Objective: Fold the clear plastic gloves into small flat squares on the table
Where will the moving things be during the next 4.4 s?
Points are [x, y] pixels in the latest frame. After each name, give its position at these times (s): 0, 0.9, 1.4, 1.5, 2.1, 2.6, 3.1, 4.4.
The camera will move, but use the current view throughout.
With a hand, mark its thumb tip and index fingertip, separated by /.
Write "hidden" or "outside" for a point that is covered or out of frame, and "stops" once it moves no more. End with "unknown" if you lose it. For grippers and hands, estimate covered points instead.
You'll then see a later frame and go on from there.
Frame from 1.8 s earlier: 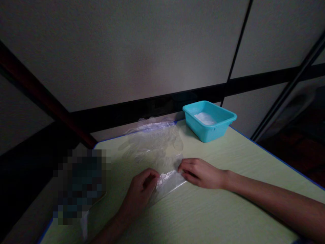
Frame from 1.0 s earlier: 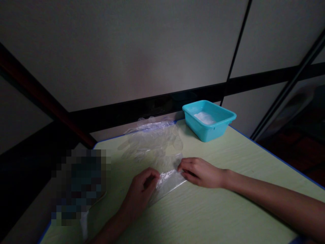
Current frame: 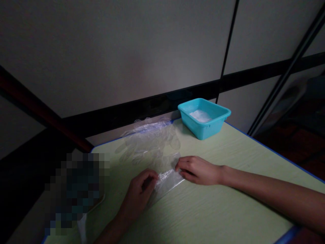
clear plastic glove: [165, 178] [164, 177] [166, 176] [167, 176] [166, 175] [165, 174] [169, 170] [170, 170]
left hand: [157, 178]/[159, 182] [147, 172]/[150, 174] [168, 199]/[170, 175] [170, 201]/[171, 174] [172, 205]/[172, 176] [152, 180]/[152, 161] [174, 206]/[177, 176] [156, 183]/[158, 167]
right hand: [182, 174]/[176, 175] [183, 162]/[180, 166] [176, 203]/[164, 170] [177, 205]/[165, 170] unknown

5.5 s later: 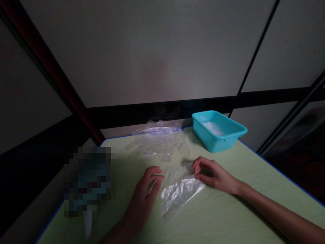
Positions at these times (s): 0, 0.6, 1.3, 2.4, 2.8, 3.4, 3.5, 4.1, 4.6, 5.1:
clear plastic glove: [180, 188] [179, 176] [176, 177] [179, 189] [180, 190] [173, 184] [174, 184] [173, 184] [173, 182] [173, 185]
left hand: [159, 179]/[162, 174] [158, 178]/[160, 171] [165, 189]/[170, 173] [169, 209]/[175, 179] [160, 196]/[171, 173] [180, 221]/[195, 191] [181, 223]/[193, 192] [181, 223]/[188, 186] [183, 233]/[190, 193] [179, 223]/[185, 189]
right hand: [195, 176]/[194, 172] [197, 163]/[195, 158] [186, 191]/[182, 163] [192, 182]/[181, 166] [196, 173]/[185, 168] [201, 197]/[196, 200] [203, 198]/[195, 201] [205, 197]/[196, 204] [194, 198]/[195, 199] [194, 198]/[195, 199]

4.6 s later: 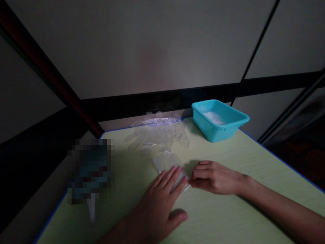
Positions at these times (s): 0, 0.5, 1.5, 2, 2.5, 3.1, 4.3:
left hand: [182, 216]/[189, 180] [178, 207]/[184, 177] [170, 174]/[170, 180] [170, 168]/[168, 171] [163, 167]/[161, 163] [175, 190]/[173, 166] [169, 186]/[171, 165]
right hand: [192, 185]/[194, 186] [192, 185]/[194, 186] [189, 167]/[185, 157] [183, 193]/[173, 163] [182, 200]/[175, 164] [180, 200]/[174, 163] [186, 173]/[184, 173]

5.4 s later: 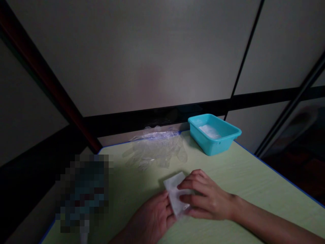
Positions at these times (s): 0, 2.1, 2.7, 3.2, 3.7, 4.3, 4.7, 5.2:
clear plastic glove: [178, 193] [204, 128] [206, 130] stops
clear plastic glove: [158, 148] [158, 148] [158, 148] [158, 148] [147, 150] [148, 148] [141, 176] [150, 178]
right hand: [188, 214]/[180, 201] [198, 126]/[197, 124] [198, 117]/[197, 116] [169, 155]/[168, 150] [166, 159]/[165, 153] [161, 147]/[161, 141] [179, 174]/[177, 175] [163, 153]/[161, 147]

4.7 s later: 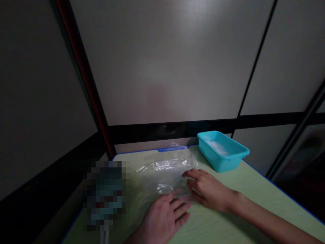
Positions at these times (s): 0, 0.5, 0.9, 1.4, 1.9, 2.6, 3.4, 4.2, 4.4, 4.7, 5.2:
clear plastic glove: [165, 182] [167, 186] [168, 176] [181, 187] [193, 206] [197, 217] [198, 222] [194, 218] [193, 221] [195, 223] [200, 228]
left hand: [171, 196]/[181, 191] [178, 198]/[184, 194] [179, 197]/[184, 192] [171, 168]/[176, 167] [164, 175]/[167, 172] [177, 202]/[187, 200] [172, 198]/[179, 205] [174, 206]/[153, 176] [175, 210]/[156, 176] [170, 210]/[164, 180] [176, 217]/[178, 194]
right hand: [192, 187]/[189, 188] [174, 165]/[173, 159] [176, 146]/[177, 145] [208, 207]/[211, 220] [217, 190]/[218, 194] [219, 206]/[199, 189] [232, 211]/[204, 182] [222, 213]/[205, 180] [224, 196]/[215, 182] [215, 214]/[203, 191] [216, 195]/[206, 184]

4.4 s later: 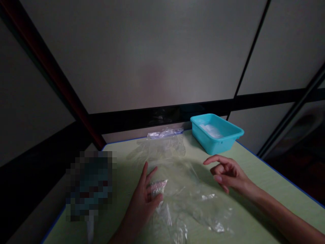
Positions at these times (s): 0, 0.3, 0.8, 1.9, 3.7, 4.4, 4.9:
clear plastic glove: [183, 201] [183, 205] [188, 208] [193, 216] [194, 216] [197, 217] [190, 206]
left hand: [163, 194]/[145, 163] [159, 194]/[152, 167] [165, 200]/[168, 179] [167, 199]/[171, 192] [180, 241]/[196, 234] [174, 225]/[180, 191] [165, 201]/[166, 178]
right hand: [212, 179]/[204, 166] [202, 196]/[191, 175] [205, 177]/[195, 168] [195, 192]/[186, 178] [195, 233]/[176, 223] [200, 190]/[190, 166] [187, 167]/[185, 158]

